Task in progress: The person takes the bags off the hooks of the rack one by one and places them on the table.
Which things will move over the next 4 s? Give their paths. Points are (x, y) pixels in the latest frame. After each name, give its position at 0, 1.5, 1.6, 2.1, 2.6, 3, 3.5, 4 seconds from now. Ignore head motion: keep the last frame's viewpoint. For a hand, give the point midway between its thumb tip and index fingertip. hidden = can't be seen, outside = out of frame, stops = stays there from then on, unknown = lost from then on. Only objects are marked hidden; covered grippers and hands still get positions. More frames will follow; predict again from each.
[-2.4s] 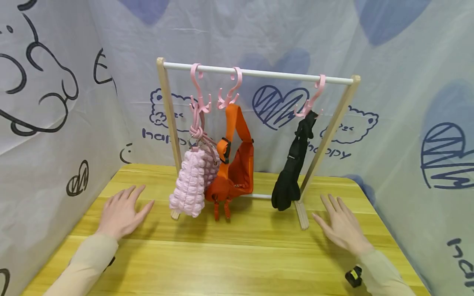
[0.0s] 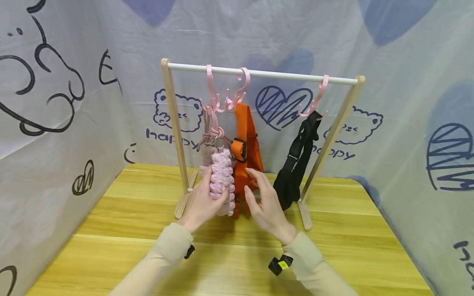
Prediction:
pink quilted handbag: (220, 179) (227, 181) (226, 180) (224, 182) (226, 186) (222, 189) stops
pink plastic multi-prong hook: (212, 90) (227, 91) stops
left hand: (222, 175) (234, 179) (235, 180) (233, 185) (219, 163) (208, 129) (214, 74) (233, 76)
right hand: (243, 176) (237, 155) (235, 155) stops

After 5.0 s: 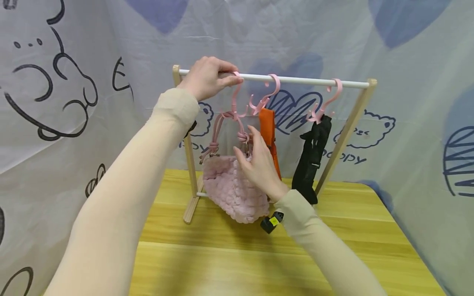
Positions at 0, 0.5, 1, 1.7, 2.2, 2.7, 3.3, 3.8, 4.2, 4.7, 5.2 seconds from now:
left hand: (240, 84) (239, 84) (240, 84) (240, 83) (240, 82) (240, 83) (216, 88) (220, 115) (222, 119) stops
right hand: (240, 137) (233, 115) (237, 113) (237, 113) (236, 114) stops

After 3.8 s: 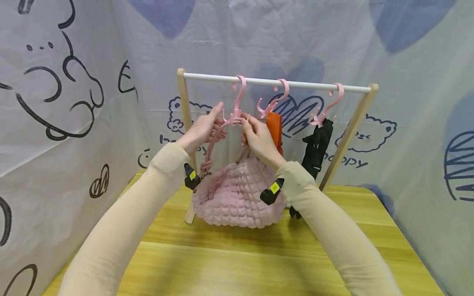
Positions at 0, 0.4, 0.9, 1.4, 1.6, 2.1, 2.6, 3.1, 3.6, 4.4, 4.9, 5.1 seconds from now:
pink quilted handbag: (238, 195) (238, 194) (236, 196) (235, 196) (234, 196) (232, 196) (228, 196) (224, 194) (220, 192) (219, 188) (219, 191) (220, 193)

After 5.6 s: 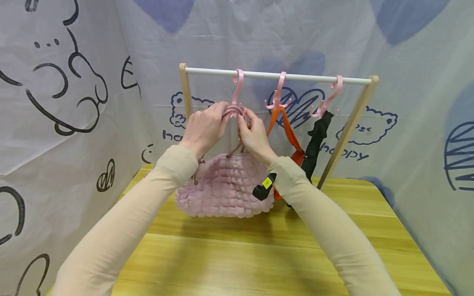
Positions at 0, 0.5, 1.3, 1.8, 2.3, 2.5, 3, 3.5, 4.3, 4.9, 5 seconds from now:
pink quilted handbag: (226, 187) (230, 189) (235, 188) (235, 189) (237, 191) (237, 192) (237, 190) (237, 190) (242, 185) (247, 178) (248, 177)

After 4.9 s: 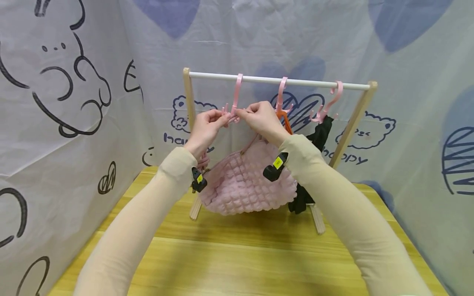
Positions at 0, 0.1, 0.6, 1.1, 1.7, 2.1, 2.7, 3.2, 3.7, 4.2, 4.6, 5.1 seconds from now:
pink quilted handbag: (247, 181) (248, 180) (248, 178) (248, 177) (246, 181) (242, 188) (240, 195) (236, 203) (234, 206) (235, 207) (234, 209) (232, 212)
left hand: (229, 117) (230, 117) (229, 117) (228, 115) (225, 115) (227, 125) (226, 142) (217, 160) (211, 173) (213, 182) (213, 188) (213, 192)
right hand: (240, 119) (240, 119) (237, 117) (237, 115) (236, 118) (236, 123) (236, 128) (235, 136) (234, 143) (236, 146) (234, 150) (236, 151)

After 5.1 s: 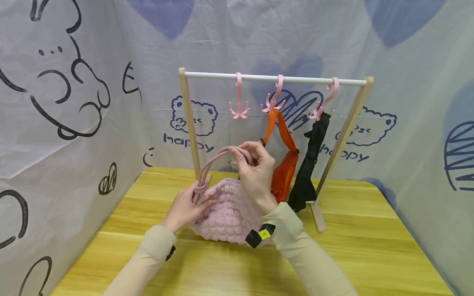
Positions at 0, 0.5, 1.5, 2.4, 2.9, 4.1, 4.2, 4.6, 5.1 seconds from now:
pink quilted handbag: (230, 211) (226, 211) (222, 209) (219, 211) (217, 207) (216, 209) (215, 210) (212, 218) (199, 225)
left hand: (212, 192) (205, 189) (194, 180) (189, 172) (183, 166) (180, 166) (180, 166) (181, 167) (177, 169)
right hand: (232, 150) (237, 151) (247, 157) (245, 170) (247, 178) (245, 197) (245, 196) (241, 202) (236, 203)

